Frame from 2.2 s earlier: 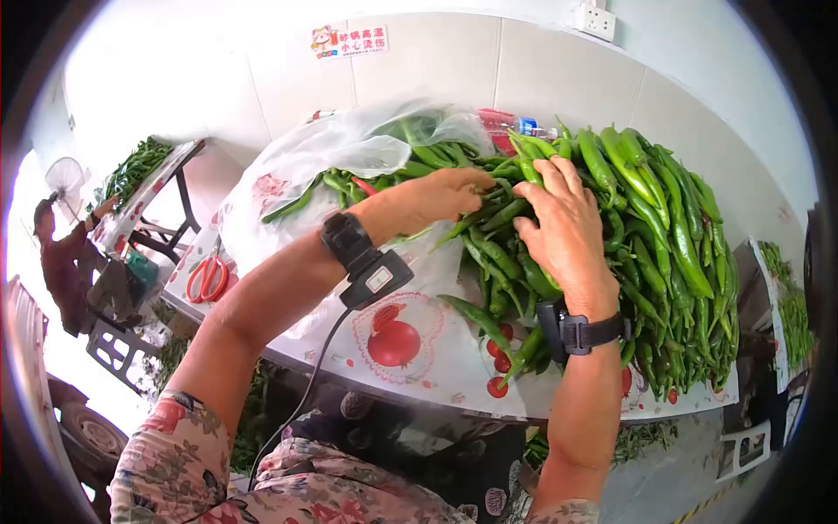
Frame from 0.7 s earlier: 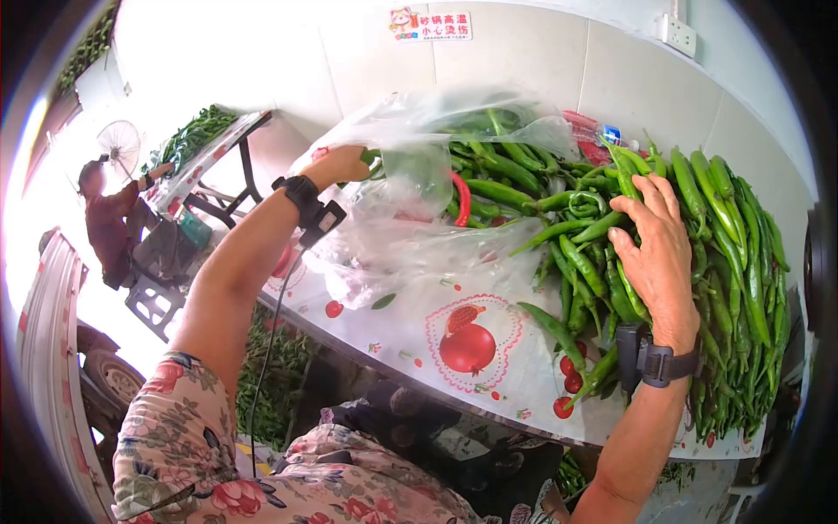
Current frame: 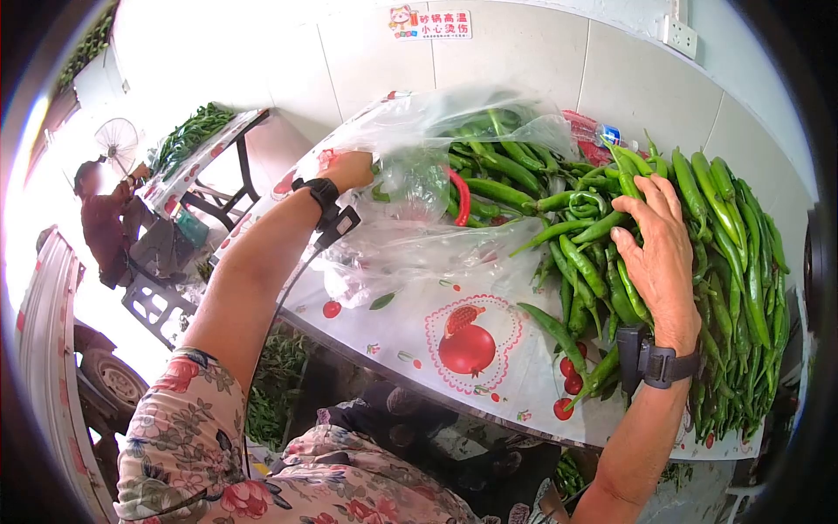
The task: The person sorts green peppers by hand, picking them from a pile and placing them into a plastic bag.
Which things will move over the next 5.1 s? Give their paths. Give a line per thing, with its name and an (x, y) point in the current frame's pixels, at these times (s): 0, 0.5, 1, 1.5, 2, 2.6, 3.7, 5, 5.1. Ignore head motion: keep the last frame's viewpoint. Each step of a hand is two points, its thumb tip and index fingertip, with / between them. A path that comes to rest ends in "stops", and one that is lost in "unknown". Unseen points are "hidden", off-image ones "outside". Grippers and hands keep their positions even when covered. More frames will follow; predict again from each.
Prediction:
clear plastic bag: (412, 196) (412, 198) (415, 200) (414, 200) (413, 200) (413, 200) (403, 208) (428, 229) (428, 229)
short green pepper: (376, 166) (374, 165) (372, 161) (372, 164) (369, 171) (365, 167) (378, 168) (396, 190) (401, 197)
left hand: (363, 176)/(362, 171) (364, 174)/(362, 168) (365, 169)/(365, 163) (365, 178)/(361, 173) (366, 176)/(364, 178) (360, 182)/(356, 185) (378, 187)/(383, 177) (393, 203)/(411, 184) (401, 210)/(420, 192)

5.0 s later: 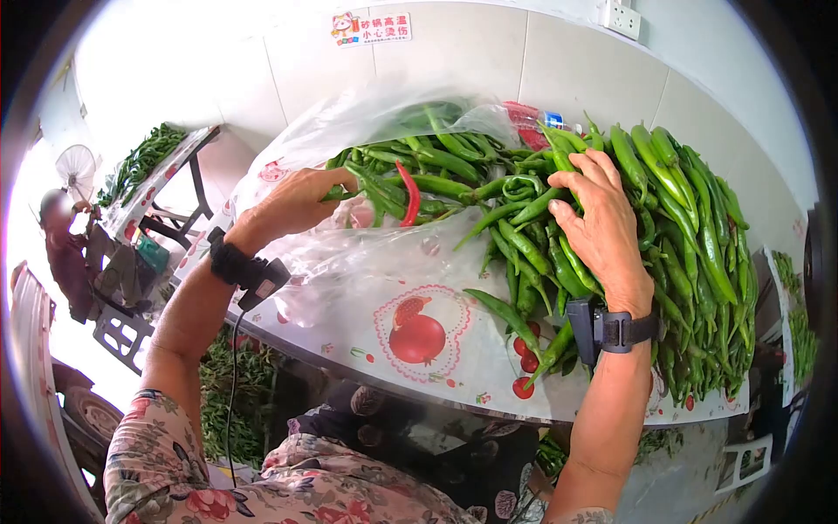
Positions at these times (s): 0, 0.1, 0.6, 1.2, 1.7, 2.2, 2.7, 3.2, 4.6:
short green pepper: (335, 193) (340, 199) (342, 201) (435, 123) (542, 141) (536, 159) hidden hidden hidden
thick long green pepper: (439, 186) (439, 186) (439, 186) (439, 186) (439, 186) (439, 186) (438, 187) (438, 187) (533, 148)
left hand: (333, 205)/(350, 186) (341, 212)/(358, 193) (347, 214)/(360, 206) (442, 144)/(453, 137) (539, 147)/(532, 133) (522, 163)/(524, 153) (471, 182)/(484, 164) (399, 210)/(413, 174) (517, 187)/(520, 138)
right hand: (560, 206)/(561, 183) (561, 206)/(560, 182) (561, 206)/(562, 182) (562, 205)/(562, 180) (563, 201)/(565, 171) (547, 216)/(543, 183) (553, 197)/(555, 172) stops

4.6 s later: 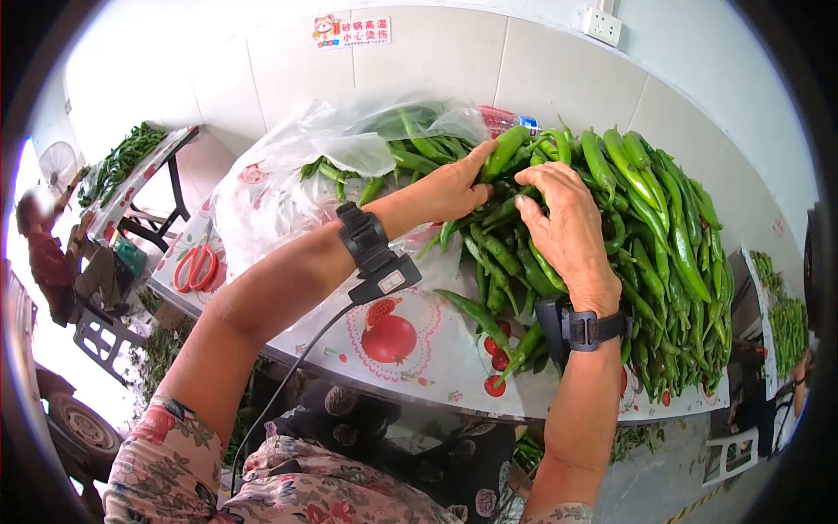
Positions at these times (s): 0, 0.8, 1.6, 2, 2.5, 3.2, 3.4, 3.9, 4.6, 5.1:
thick long green pepper: (503, 152) (488, 174) stops
small slender green peppers: hidden hidden hidden (364, 227) (358, 224) (348, 212) (364, 192) (407, 209) (432, 174) (471, 210)
curled green pepper: hidden hidden hidden (371, 191) (371, 191) (371, 191) (347, 223) (387, 239) (412, 222) (487, 224)
left hand: (487, 190)/(492, 142) (466, 164)/(474, 152) (382, 228)/(387, 219) (351, 243)/(350, 233) (343, 232)/(351, 223) (337, 219)/(339, 214) (350, 208)/(357, 201) (400, 222)/(407, 209) (426, 198)/(433, 195) (474, 223)/(485, 202)
right hand: (525, 201)/(527, 179) (525, 203)/(525, 183) (525, 204)/(527, 183) (524, 205)/(526, 183) (526, 205)/(526, 183) (527, 205)/(526, 183) (526, 205)/(525, 183) (526, 203)/(525, 184) (525, 201)/(527, 181) (505, 216)/(507, 189)

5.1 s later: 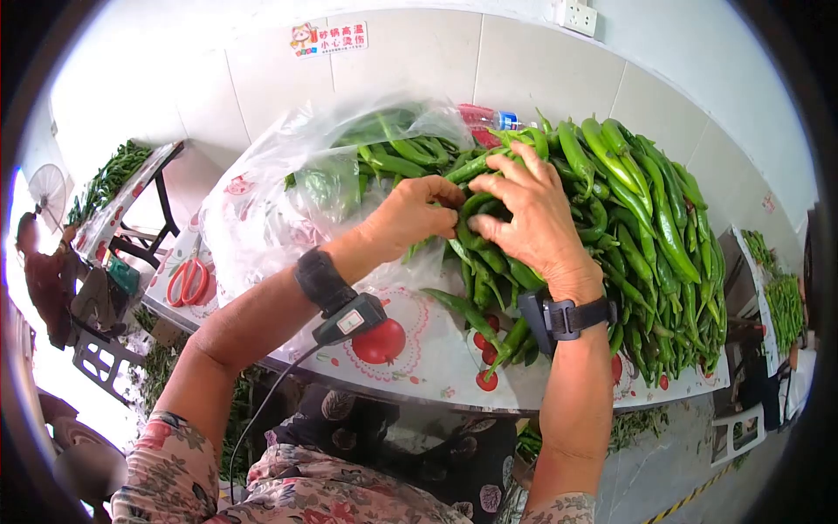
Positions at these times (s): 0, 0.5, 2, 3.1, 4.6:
left hand: (454, 220)/(465, 198) (448, 238)/(461, 219) (401, 376)/(448, 337) (388, 386)/(429, 350) (239, 382)/(242, 348)

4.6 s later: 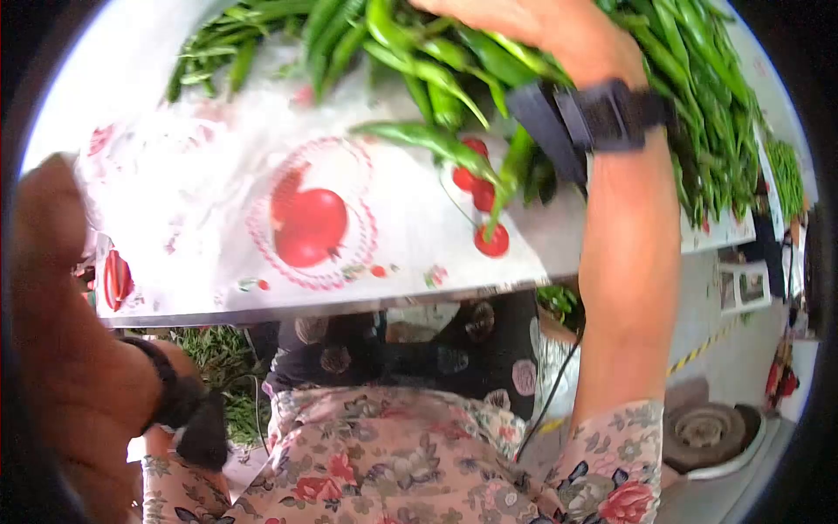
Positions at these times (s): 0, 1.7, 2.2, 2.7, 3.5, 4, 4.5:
clear plastic bag: (190, 157) (190, 157) (190, 157) (190, 157) (190, 157) (190, 157) (201, 119)

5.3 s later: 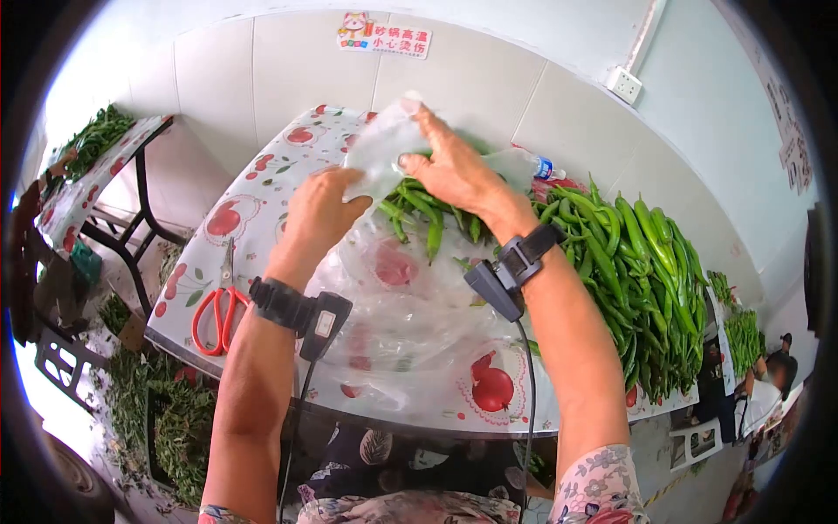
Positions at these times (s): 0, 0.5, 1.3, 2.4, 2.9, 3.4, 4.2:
clear plastic bag: (399, 269) (396, 261) (399, 259) (358, 260) (373, 257) (369, 268) (375, 273)
long curved green pepper: hidden hidden (415, 176) (308, 184) (345, 207) (395, 186) (408, 189)
light green pepper: hidden hidden hidden hidden hidden (475, 226) (469, 268)
left hand: (363, 199)/(354, 175) (337, 158)/(355, 150) (338, 158)/(355, 143) (240, 131)/(263, 108) (269, 148)/(279, 129) (268, 169)/(283, 149) (274, 168)/(289, 145)
right hand: (405, 160)/(412, 112) (452, 192)/(463, 155) (456, 211)/(451, 169) (354, 222)/(345, 170) (404, 235)/(386, 202) (458, 182)/(456, 173) (512, 281)/(494, 278)

